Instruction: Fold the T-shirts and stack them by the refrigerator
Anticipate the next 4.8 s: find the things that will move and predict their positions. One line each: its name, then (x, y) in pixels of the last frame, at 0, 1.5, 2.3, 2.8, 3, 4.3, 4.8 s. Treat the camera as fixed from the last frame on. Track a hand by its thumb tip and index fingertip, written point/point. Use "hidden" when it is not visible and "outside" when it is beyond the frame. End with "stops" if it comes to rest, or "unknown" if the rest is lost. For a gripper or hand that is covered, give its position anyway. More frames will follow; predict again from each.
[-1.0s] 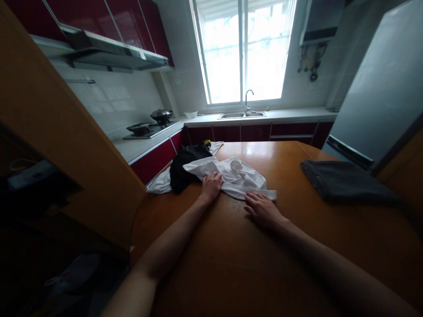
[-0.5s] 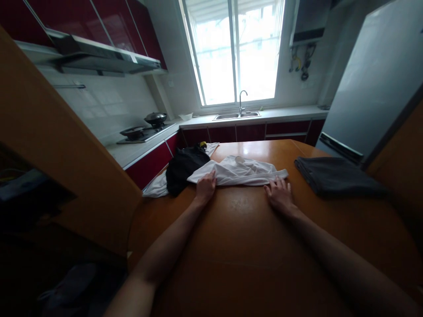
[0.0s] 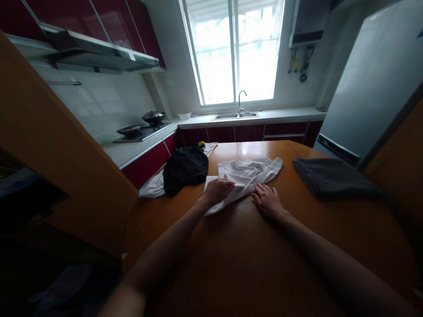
white T-shirt: (243, 179) (232, 182) (243, 187) (245, 187) (245, 187) (251, 230) (250, 221)
left hand: (234, 185)/(235, 185) (198, 167)/(199, 165) (217, 180)/(212, 187) (215, 180)/(218, 172) (212, 180)/(216, 175) (196, 228)/(194, 233) (240, 177)/(242, 173)
right hand: (253, 194)/(254, 185) (263, 186)/(263, 184) (267, 187)/(265, 189) (255, 194)/(253, 192) (260, 188)/(255, 186) (310, 246)/(297, 235) (280, 197)/(284, 192)

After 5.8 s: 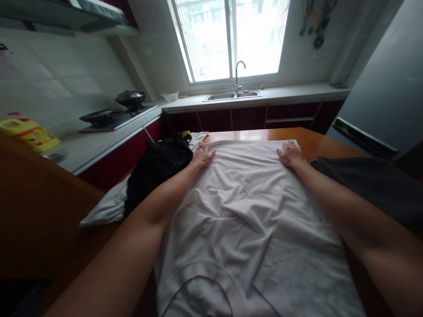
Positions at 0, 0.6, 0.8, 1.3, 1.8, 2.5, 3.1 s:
white T-shirt: (246, 207) (245, 206) (245, 208) (244, 218) (243, 203) (245, 231) (245, 247)
left hand: (214, 151)/(208, 146) (215, 164)/(217, 160) (204, 207)/(211, 196) (177, 193)/(178, 195) (113, 209)/(115, 210) outside/(193, 293) (136, 261)/(149, 234)
right hand: (278, 149)/(282, 145) (267, 178)/(263, 174) (272, 237)/(264, 230) (286, 266)/(289, 273) unknown

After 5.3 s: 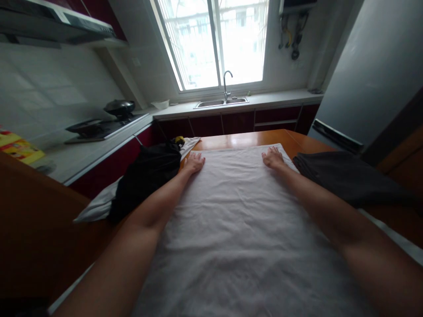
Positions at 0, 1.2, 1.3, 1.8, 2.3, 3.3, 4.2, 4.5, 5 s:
white T-shirt: (238, 220) (241, 234) (243, 234) (247, 257) (251, 272) (253, 265) (248, 241) (251, 227) (252, 238)
left hand: (205, 157)/(201, 153) outside/(252, 277) outside/(253, 280) outside outside outside/(176, 313) outside/(118, 297) (85, 295)/(75, 292) (75, 284)/(66, 286)
right hand: (263, 153)/(269, 148) outside/(254, 267) (271, 316)/(260, 267) outside outside outside/(201, 293) (161, 262)/(160, 239) (163, 259)/(160, 239) (171, 226)/(167, 224)

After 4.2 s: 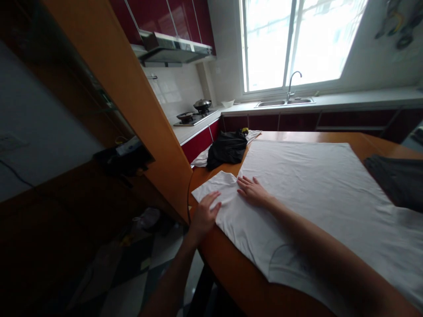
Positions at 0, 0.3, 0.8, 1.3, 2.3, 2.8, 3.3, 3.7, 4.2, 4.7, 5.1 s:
left hand: (220, 201)/(222, 193) (201, 192)/(195, 190) (207, 179)/(205, 178) (238, 164)/(240, 163) (238, 174)/(240, 172) (232, 224)/(233, 222) (236, 199)/(242, 192) (242, 205)/(246, 192) (227, 226)/(229, 224) (224, 221)/(223, 226) (250, 193)/(249, 182)
right hand: (238, 190)/(236, 181) (239, 189)/(236, 181) (247, 172)/(243, 173) (253, 188)/(251, 187) (267, 193)/(263, 181) (266, 193)/(263, 185) (268, 191)/(263, 187) (255, 198)/(255, 187) stops

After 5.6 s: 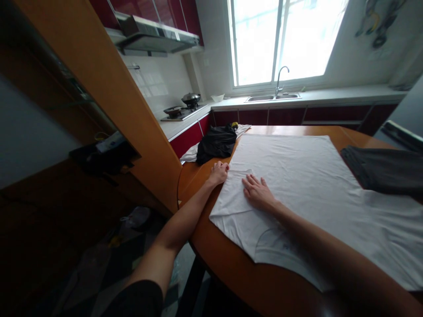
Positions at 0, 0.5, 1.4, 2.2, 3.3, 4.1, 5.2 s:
white T-shirt: (286, 183) (284, 183) (285, 183) (287, 183) (285, 185) (276, 177) (279, 176)
left hand: (226, 169)/(229, 169) (239, 178)/(240, 170) (236, 175)/(240, 167) (233, 208)/(239, 194) (255, 190)/(262, 183) (261, 184)/(262, 174) (261, 183)/(261, 173)
right hand: (245, 190)/(242, 180) (244, 190)/(244, 178) (245, 176)/(244, 166) unknown

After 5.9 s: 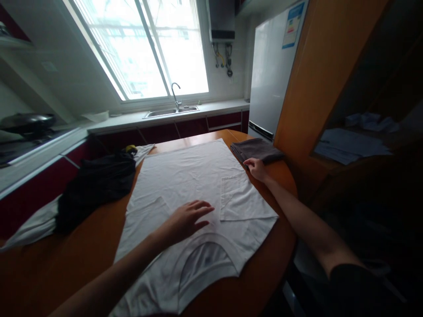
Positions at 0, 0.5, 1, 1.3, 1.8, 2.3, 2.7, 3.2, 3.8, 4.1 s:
left hand: (208, 222)/(215, 210) (218, 212)/(221, 214) (220, 181)/(220, 179) (220, 177)/(219, 177) (229, 212)/(232, 208) (219, 214)/(223, 219) (218, 217)/(220, 221) (251, 203)/(258, 201) (267, 216)/(277, 203) (256, 194)/(261, 183)
right hand: (250, 165)/(243, 165) (246, 172)/(242, 171) (249, 170)/(244, 171) (244, 175)/(243, 173) (244, 172)/(244, 173) (245, 171)/(243, 174) (247, 171)/(244, 171) (277, 216)/(269, 198) (280, 216)/(278, 197) (269, 223)/(264, 202)

